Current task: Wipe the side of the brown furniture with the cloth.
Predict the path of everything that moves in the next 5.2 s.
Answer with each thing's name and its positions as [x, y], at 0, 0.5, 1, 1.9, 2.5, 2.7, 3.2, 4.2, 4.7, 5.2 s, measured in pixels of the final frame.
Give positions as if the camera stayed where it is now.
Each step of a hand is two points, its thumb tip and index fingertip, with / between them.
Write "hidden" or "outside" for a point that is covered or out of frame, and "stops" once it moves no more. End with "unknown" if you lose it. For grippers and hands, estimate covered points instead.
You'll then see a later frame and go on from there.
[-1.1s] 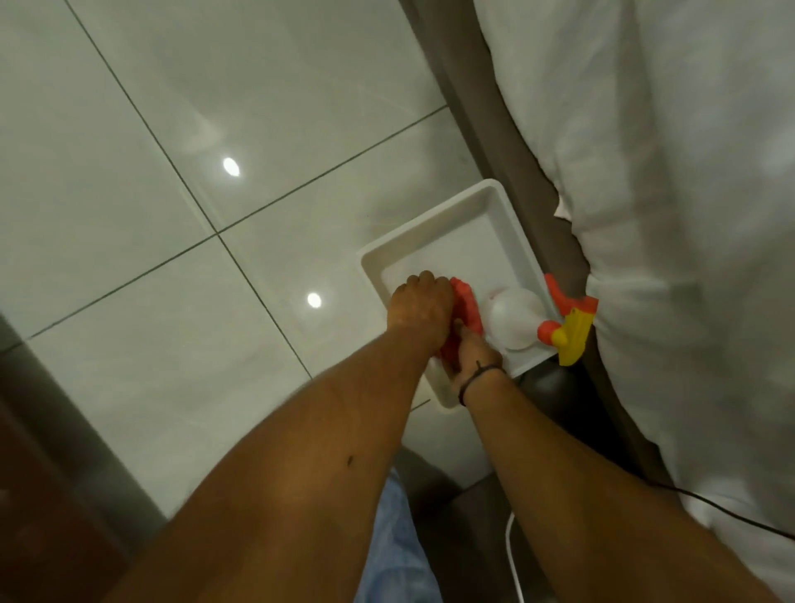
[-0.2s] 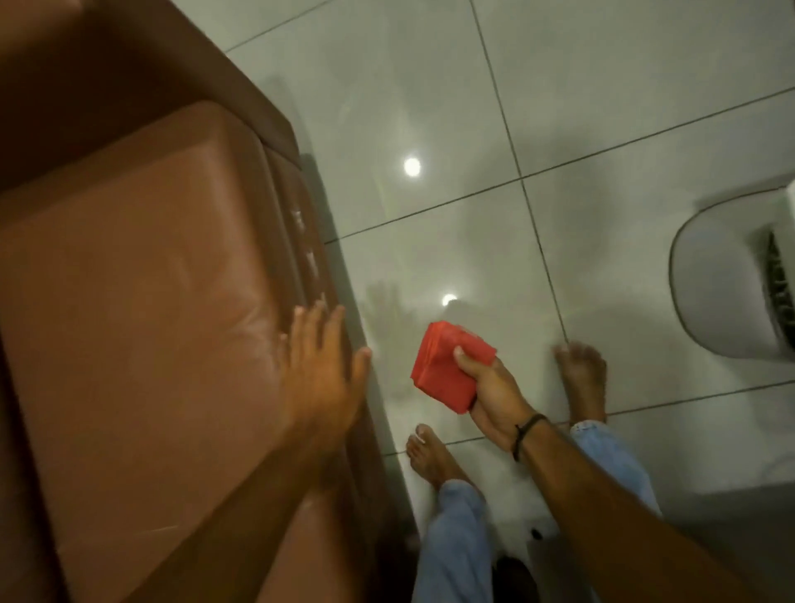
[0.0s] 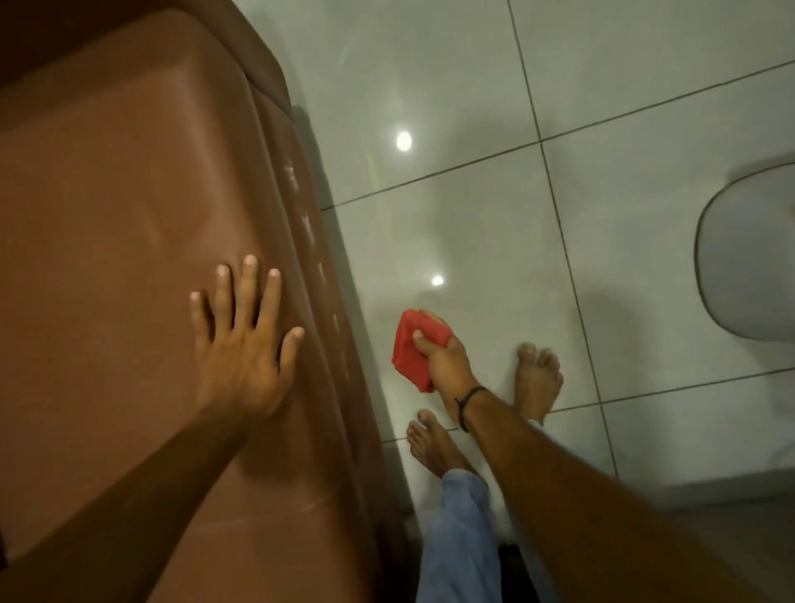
folded red cloth: [417, 348] [340, 356] [336, 357] [330, 269] [302, 215] [333, 261] [322, 218] [284, 108] [265, 88] [272, 100]
left hand: [293, 327]/[266, 274] [294, 323]/[267, 273] [292, 323]/[266, 272] [262, 252]/[226, 192] [268, 260]/[234, 204] [269, 261]/[235, 205] [259, 240]/[233, 185] [250, 168]/[218, 107] stops
right hand: [414, 333]/[420, 311] [330, 361]/[338, 336] [520, 367]/[529, 354] [323, 267]/[328, 254] [288, 215]/[296, 197] [321, 259]/[321, 246] [307, 210]/[312, 201] [269, 100]/[281, 95] [251, 84]/[262, 75] [257, 84]/[264, 90]

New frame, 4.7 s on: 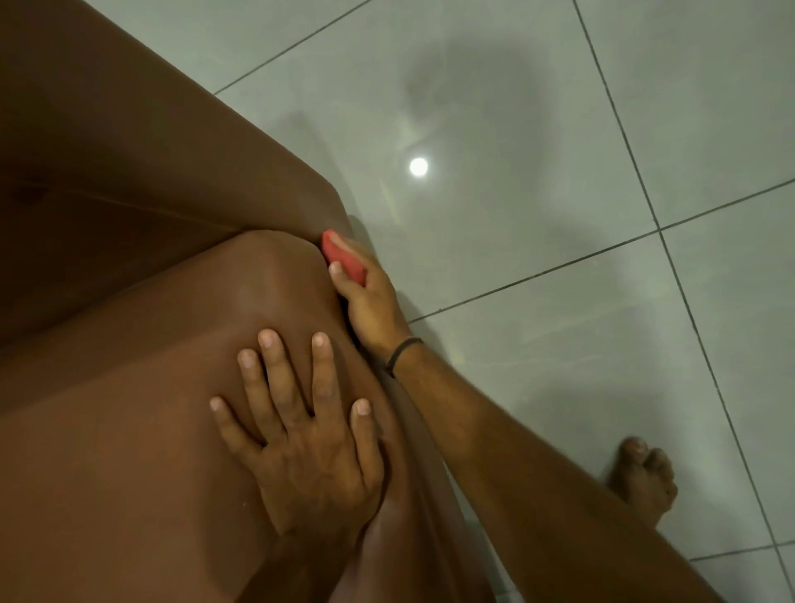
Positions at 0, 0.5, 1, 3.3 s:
folded red cloth: [343, 257] [351, 266] [395, 341] outside
left hand: [355, 401]/[310, 337] [357, 401]/[310, 338] [355, 400]/[309, 337] outside
right hand: [330, 262]/[335, 236] [336, 260]/[336, 248] [384, 344]/[384, 320] outside

